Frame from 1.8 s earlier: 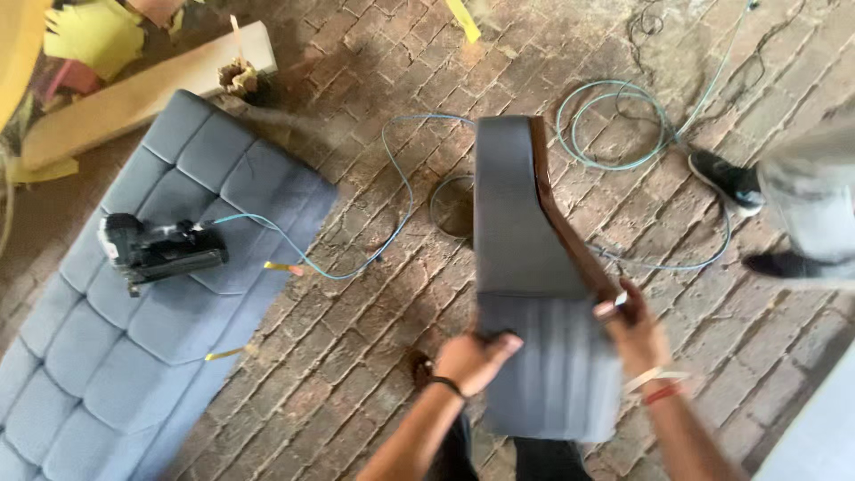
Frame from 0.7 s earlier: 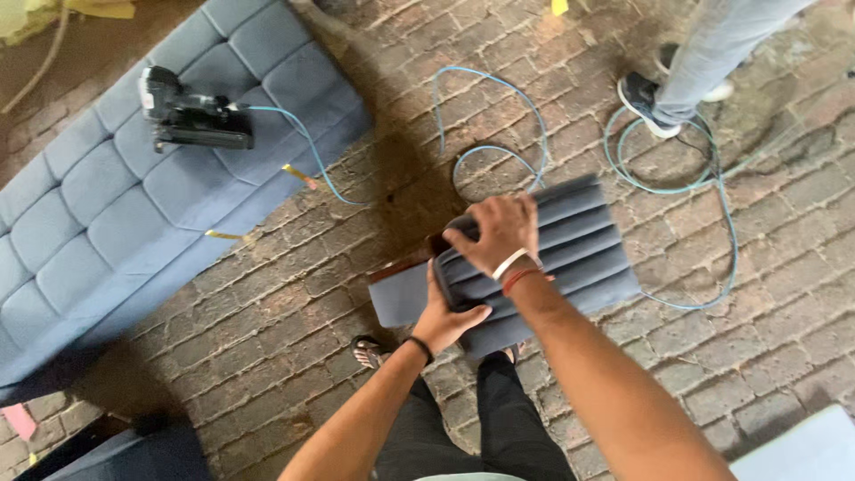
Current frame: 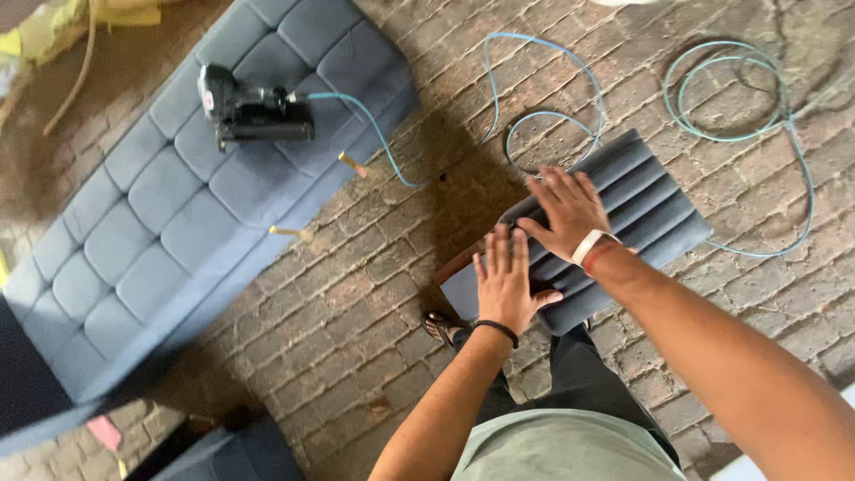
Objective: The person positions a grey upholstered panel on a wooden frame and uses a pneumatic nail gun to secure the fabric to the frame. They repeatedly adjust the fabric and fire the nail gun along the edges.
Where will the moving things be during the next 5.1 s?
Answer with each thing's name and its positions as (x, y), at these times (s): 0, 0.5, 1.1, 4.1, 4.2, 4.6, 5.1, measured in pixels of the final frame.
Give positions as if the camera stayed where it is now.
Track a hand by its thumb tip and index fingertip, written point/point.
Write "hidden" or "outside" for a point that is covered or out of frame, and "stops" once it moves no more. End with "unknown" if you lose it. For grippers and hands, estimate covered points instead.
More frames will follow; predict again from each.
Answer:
grey ribbed upholstered armrest panel: (588, 240) (573, 237) (542, 221) (574, 216) (574, 211) (597, 210) (609, 214)
left hand: (556, 296)/(510, 232) (563, 275)/(540, 199) (543, 227)/(528, 177) unknown
right hand: (522, 226)/(537, 177) (584, 214)/(622, 163) (564, 222)/(596, 154) (562, 236)/(577, 171) (567, 234)/(584, 168) (588, 225)/(609, 159) (521, 268)/(531, 217)

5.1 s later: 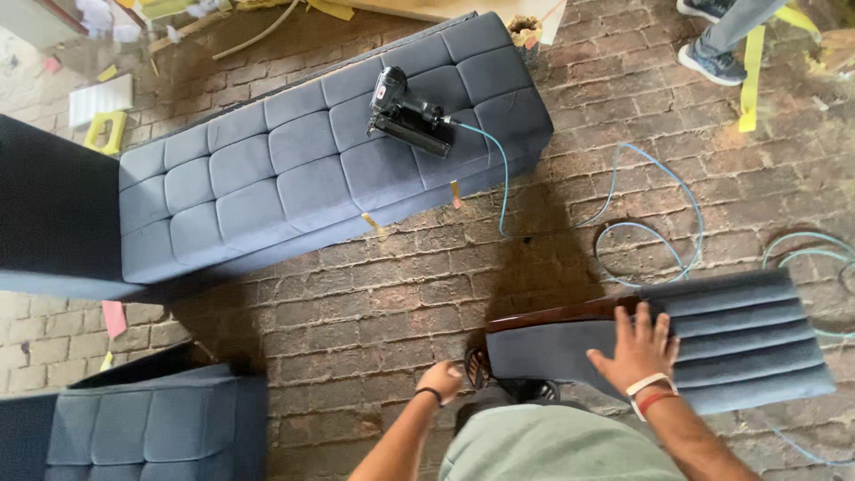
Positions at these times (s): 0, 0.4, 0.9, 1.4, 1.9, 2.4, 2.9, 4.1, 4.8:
grey ribbed upholstered armrest panel: (668, 347) (663, 333) (657, 334) (631, 342) stops
black pneumatic nail gun: (407, 114) (407, 114) (407, 114) (407, 114) (407, 114) (407, 114) (404, 119) outside (418, 24)
blue air hose: (505, 163) (505, 163) (505, 163) (505, 163) (505, 163) (505, 163) (496, 158) (418, 115) (316, 148)
left hand: (460, 370)/(456, 367) (419, 343)/(415, 337) (394, 285)/(393, 279) (348, 232)/(350, 230) (346, 181)/(351, 177) (350, 124)/(353, 124) (333, 179)/(337, 182) (349, 117)/(359, 112) (298, 108)/(305, 106)
right hand: (593, 350)/(620, 311) (564, 310)/(570, 291) (522, 302)/(530, 298) (460, 241)/(475, 246) (443, 170)/(448, 182) (448, 124)/(453, 133) (414, 130)/(425, 117) outside (451, 42)/(447, 39)

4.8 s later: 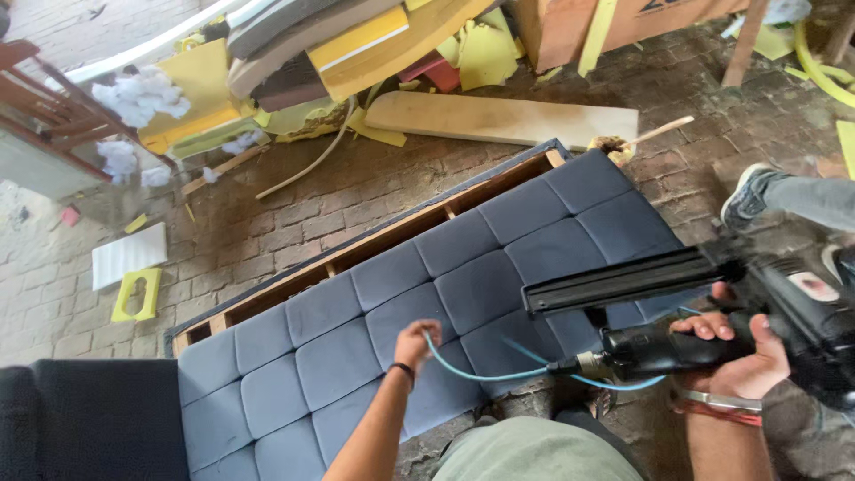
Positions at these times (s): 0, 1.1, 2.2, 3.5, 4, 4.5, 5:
black pneumatic nail gun: (715, 307) outside outside outside outside outside outside
blue air hose: (468, 375) (740, 202) outside outside outside outside outside
left hand: (437, 324)/(443, 318) (782, 241)/(805, 208) outside outside outside outside outside
right hand: (756, 321)/(718, 297) outside outside outside outside outside outside

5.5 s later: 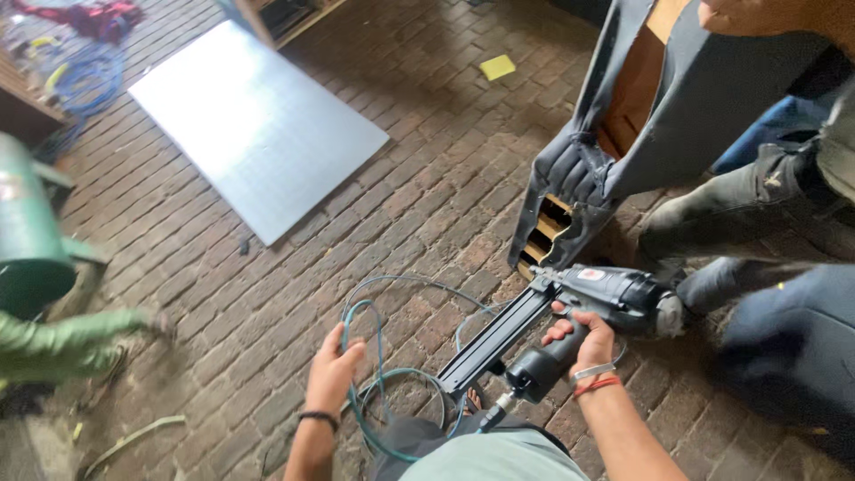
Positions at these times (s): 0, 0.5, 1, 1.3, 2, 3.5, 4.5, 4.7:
black pneumatic nail gun: (568, 321) (632, 304) (642, 341) (680, 355) outside hidden hidden hidden
blue air hose: (346, 341) (393, 305) (445, 254) (470, 263) (479, 403) (522, 465) hidden hidden
large wooden frame covered in grey fabric: (681, 94) (681, 94) (681, 94) (703, 96) hidden (661, 127) (655, 95) (655, 111)
left hand: (359, 345)/(342, 324) (442, 259)/(443, 247) (532, 218)/(529, 201) (569, 211)/(561, 194) (515, 383)/(524, 387) (503, 360)/(508, 351) (579, 152)/(569, 143) (564, 171)/(556, 167)
right hand: (578, 312)/(557, 306) (636, 293)/(625, 289) (637, 319)/(631, 321) (667, 337)/(664, 335) outside outside (614, 187)/(635, 200) (615, 200)/(631, 215)

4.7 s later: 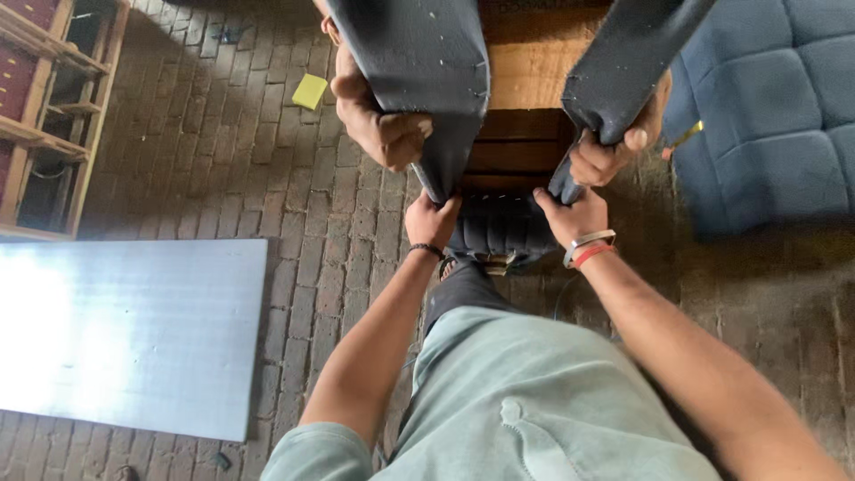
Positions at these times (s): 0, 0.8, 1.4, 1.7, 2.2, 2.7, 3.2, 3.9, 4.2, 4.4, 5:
large wooden frame covered in grey fabric: (514, 87) (517, 128) (519, 124) (520, 124) (508, 125) (505, 132) (529, 131) (502, 133) (508, 129) (501, 126) (489, 120)
left hand: (459, 192)/(445, 188) (451, 222)/(442, 223) (456, 215)/(447, 214) (460, 218)/(452, 217) (459, 218)/(454, 216) (456, 225)/(452, 223) (453, 221)/(446, 220) (451, 222)/(445, 219) (449, 221)/(443, 219) (453, 218)/(443, 215) (500, 204)/(506, 232)
right hand: (535, 191)/(559, 189) (540, 216)/(553, 217) (540, 217)/(554, 216) (544, 217)/(555, 217) (549, 215)/(558, 214) (549, 225)/(558, 229) (545, 220)/(555, 225) (543, 223)/(551, 229) (540, 222)/(548, 228) (534, 220)/(542, 222) (520, 211)/(534, 209)

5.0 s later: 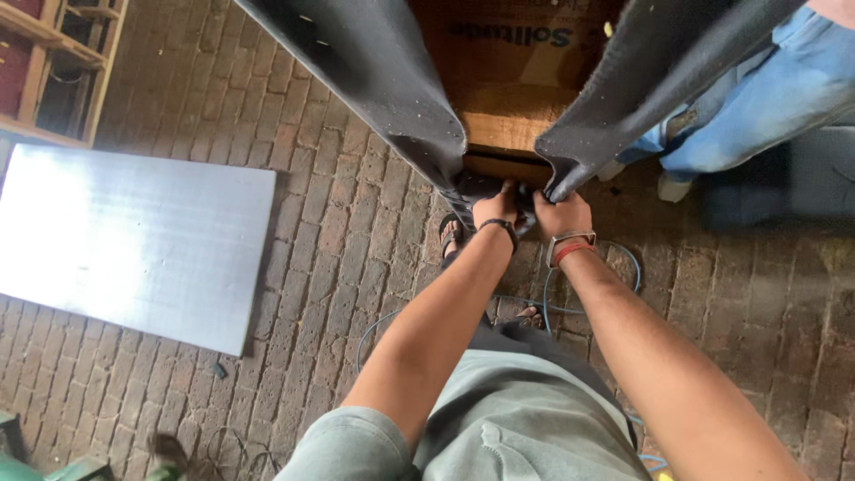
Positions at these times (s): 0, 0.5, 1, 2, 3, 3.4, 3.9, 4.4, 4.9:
large wooden frame covered in grey fabric: (514, 80) (503, 85) (496, 90) (386, 41) (366, 50) (367, 51) (354, 19) outside outside
left hand: (513, 170)/(514, 200) (476, 169)/(457, 169) (475, 173)/(455, 171) (464, 183)/(451, 181) (508, 214)/(500, 202) (494, 212)/(497, 205) (453, 178)/(434, 179) (446, 170)/(438, 164) (444, 181)/(432, 179)
right hand: (530, 182)/(545, 182) (528, 212)/(543, 194) (535, 213)/(550, 199) (581, 145)/(556, 138) (537, 236)/(538, 215) (534, 241)/(547, 206) (667, 138)/(635, 140) (671, 98)/(613, 98) (642, 130)/(610, 130)

